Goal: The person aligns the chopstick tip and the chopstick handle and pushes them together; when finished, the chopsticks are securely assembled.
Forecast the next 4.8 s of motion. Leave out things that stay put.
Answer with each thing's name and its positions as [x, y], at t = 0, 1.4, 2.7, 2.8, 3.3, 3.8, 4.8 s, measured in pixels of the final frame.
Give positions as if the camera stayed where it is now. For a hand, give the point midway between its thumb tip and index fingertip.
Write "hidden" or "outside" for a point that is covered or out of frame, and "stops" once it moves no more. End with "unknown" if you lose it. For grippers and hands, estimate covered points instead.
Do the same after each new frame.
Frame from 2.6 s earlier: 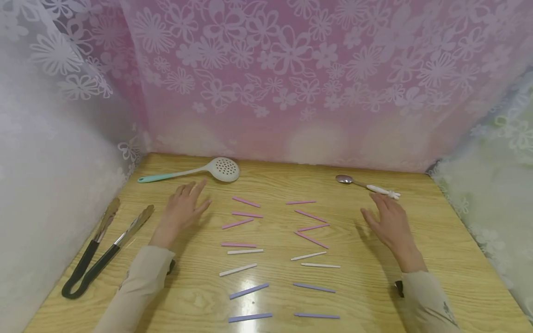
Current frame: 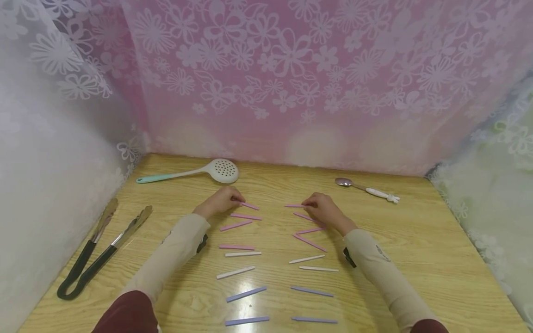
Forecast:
pink chopstick handle: [245, 204] [260, 198] [262, 200] [262, 200] [264, 200] stops
pink chopstick tip: [300, 205] [288, 202] [289, 202] stops
left hand: [249, 204] [261, 198] [261, 201] [262, 201] [267, 202] [269, 203] [272, 201]
right hand: [309, 207] [300, 205] stops

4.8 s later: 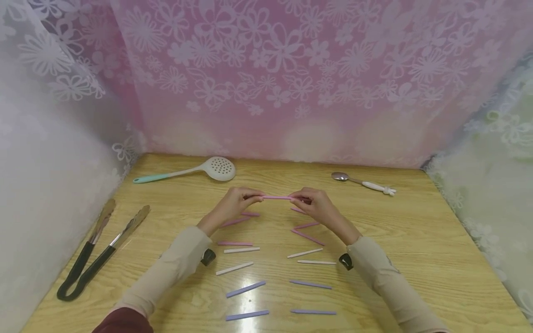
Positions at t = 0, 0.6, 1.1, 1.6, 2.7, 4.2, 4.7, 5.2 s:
pink chopstick handle: [264, 197] [260, 195] [258, 193] [255, 190] [258, 202] stops
pink chopstick handle: [247, 215] [247, 215] [247, 215] [247, 215] [247, 215] [244, 214] [252, 210] [258, 210]
pink chopstick tip: [300, 212] [300, 212] [300, 212] [300, 212] [300, 212] [304, 214] [289, 214] [285, 215]
left hand: [269, 198] [266, 196] [259, 192] [256, 190] [257, 201] [246, 213] [254, 210] [258, 210]
right hand: [296, 201] [301, 198] [304, 195] [299, 193] [299, 204] [311, 214] [296, 213] [294, 214]

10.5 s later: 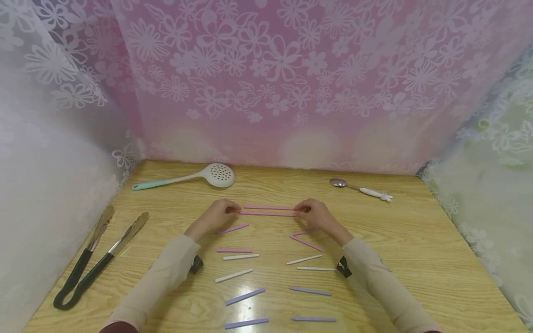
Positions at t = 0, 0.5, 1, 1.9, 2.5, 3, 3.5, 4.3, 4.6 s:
pink chopstick handle: [234, 228] [234, 228] [237, 227] [242, 224] [257, 222] [258, 223] [261, 224] [262, 221] [261, 219]
pink chopstick tip: [306, 232] [306, 232] [309, 230] [308, 227] [286, 224] [285, 225] [287, 226] [288, 222] [287, 219]
left hand: [246, 212] [245, 216] [245, 225] [249, 224] [262, 224] [263, 224] [266, 225] [267, 224] [267, 220]
right hand: [300, 213] [312, 221] [315, 231] [312, 228] [294, 226] [293, 226] [291, 228] [292, 226] [293, 223]

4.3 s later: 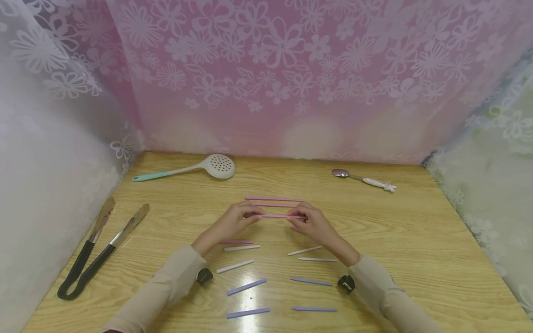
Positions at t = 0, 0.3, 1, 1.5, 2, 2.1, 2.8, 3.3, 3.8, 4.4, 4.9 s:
pink chopstick tip: [297, 230] [297, 230] [297, 230] [297, 230] [297, 230] [297, 230] [297, 230] [297, 230] [297, 230] [297, 230] [310, 235]
left hand: [268, 216] [268, 212] [253, 211] [252, 213] [253, 215] [253, 215] [253, 212] [253, 212] [254, 213] [244, 217] [237, 237]
right hand: [293, 218] [295, 215] [296, 213] [296, 214] [296, 214] [296, 214] [298, 215] [299, 215] [301, 215] [314, 218] [315, 235]

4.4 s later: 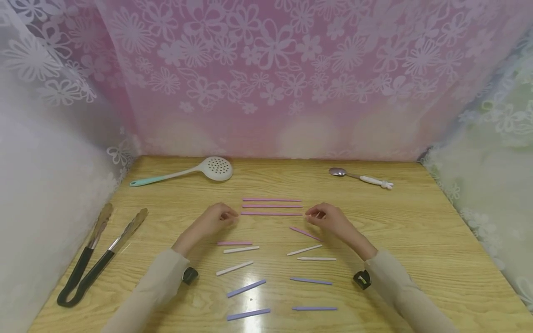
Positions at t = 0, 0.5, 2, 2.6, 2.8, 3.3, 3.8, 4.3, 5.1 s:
pink chopstick handle: [235, 243] [235, 243] [257, 225] stops
pink chopstick tip: [306, 234] [305, 233] [290, 228] stops
left hand: [242, 219] [235, 238] [256, 227] [257, 226] [257, 226] [261, 226] [261, 224] [264, 225] [260, 225]
right hand: [312, 217] [313, 234] [300, 231] [301, 228] [301, 227] [298, 229] [296, 226] [299, 227] [301, 229]

